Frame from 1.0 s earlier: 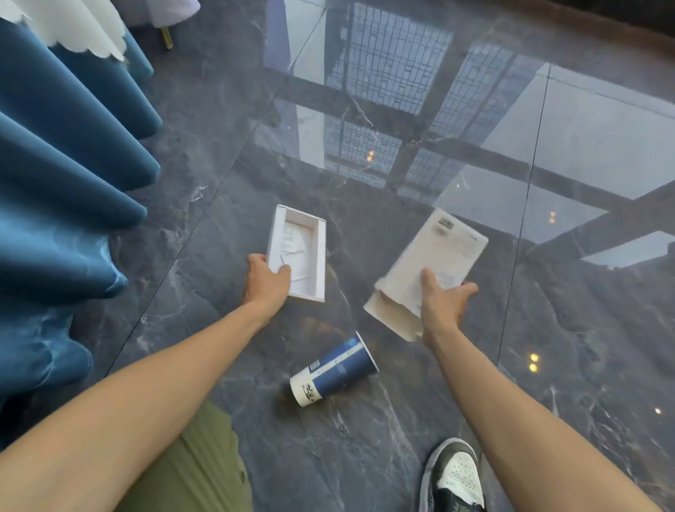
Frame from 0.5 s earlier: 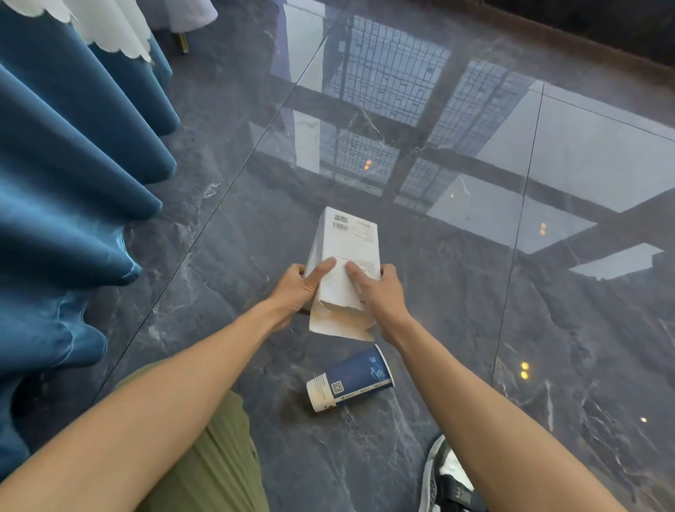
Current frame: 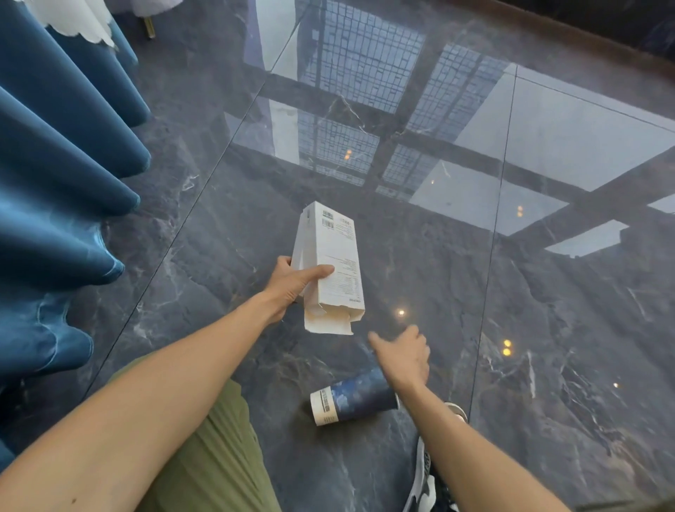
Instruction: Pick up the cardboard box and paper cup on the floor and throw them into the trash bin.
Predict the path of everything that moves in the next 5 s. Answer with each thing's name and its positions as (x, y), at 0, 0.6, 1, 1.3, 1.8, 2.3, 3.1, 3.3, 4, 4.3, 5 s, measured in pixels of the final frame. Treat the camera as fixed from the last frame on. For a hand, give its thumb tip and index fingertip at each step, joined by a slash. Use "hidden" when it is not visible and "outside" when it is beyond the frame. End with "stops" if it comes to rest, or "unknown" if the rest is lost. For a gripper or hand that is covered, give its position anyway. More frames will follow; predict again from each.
white open cardboard tray: (301, 251) (330, 259) (315, 244) (224, 204) hidden hidden hidden hidden hidden hidden hidden
white printed cardboard box with open flap: (334, 266) (359, 277) (350, 269) (317, 261) hidden hidden hidden hidden hidden hidden hidden
blue and white paper cup: (354, 398) (368, 360) (423, 246) (607, 59) hidden hidden hidden hidden hidden hidden hidden
left hand: (332, 270)/(304, 263) (354, 288)/(327, 267) (351, 287)/(303, 259) (334, 291)/(217, 249) unknown
right hand: (371, 339)/(402, 342) (394, 331)/(392, 329) (414, 284)/(410, 287) (484, 281)/(486, 287) unknown

